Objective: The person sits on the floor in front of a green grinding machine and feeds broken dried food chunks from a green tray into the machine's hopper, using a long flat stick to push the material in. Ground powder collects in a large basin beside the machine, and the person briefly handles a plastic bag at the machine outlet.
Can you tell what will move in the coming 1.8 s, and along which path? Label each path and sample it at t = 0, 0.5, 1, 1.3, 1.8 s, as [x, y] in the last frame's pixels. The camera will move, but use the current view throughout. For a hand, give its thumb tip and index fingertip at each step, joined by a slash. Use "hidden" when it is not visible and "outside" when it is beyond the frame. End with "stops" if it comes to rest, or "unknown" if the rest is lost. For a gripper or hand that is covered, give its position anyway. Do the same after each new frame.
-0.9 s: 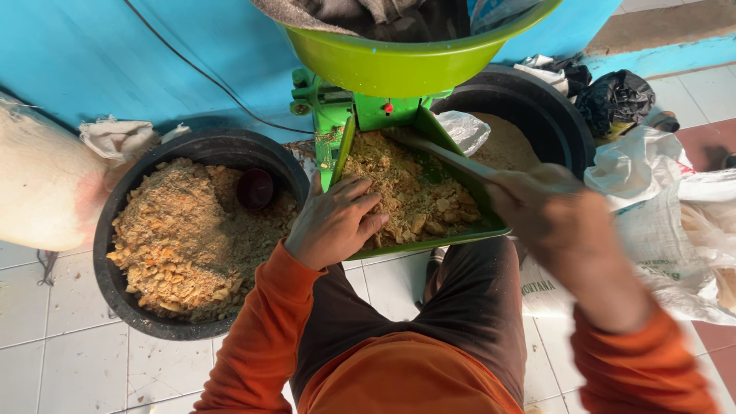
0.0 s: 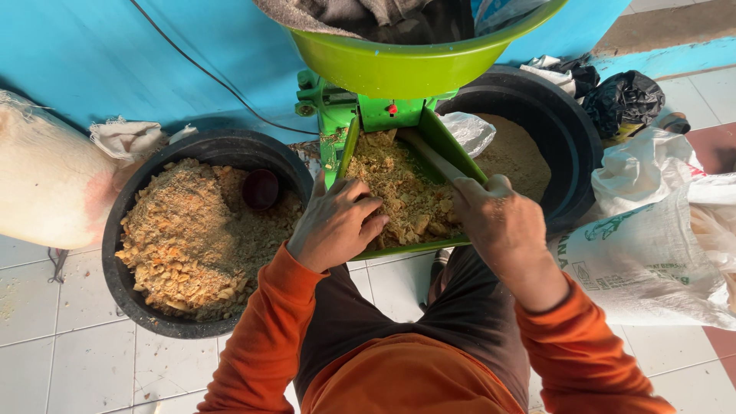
long flat wooden stick: [450, 171] [450, 168] [479, 187] [451, 174] [451, 169]
right hand: [459, 196]/[461, 180] [460, 189]/[464, 174] [530, 217]/[530, 204] [460, 197]/[465, 183] [464, 193]/[468, 178]

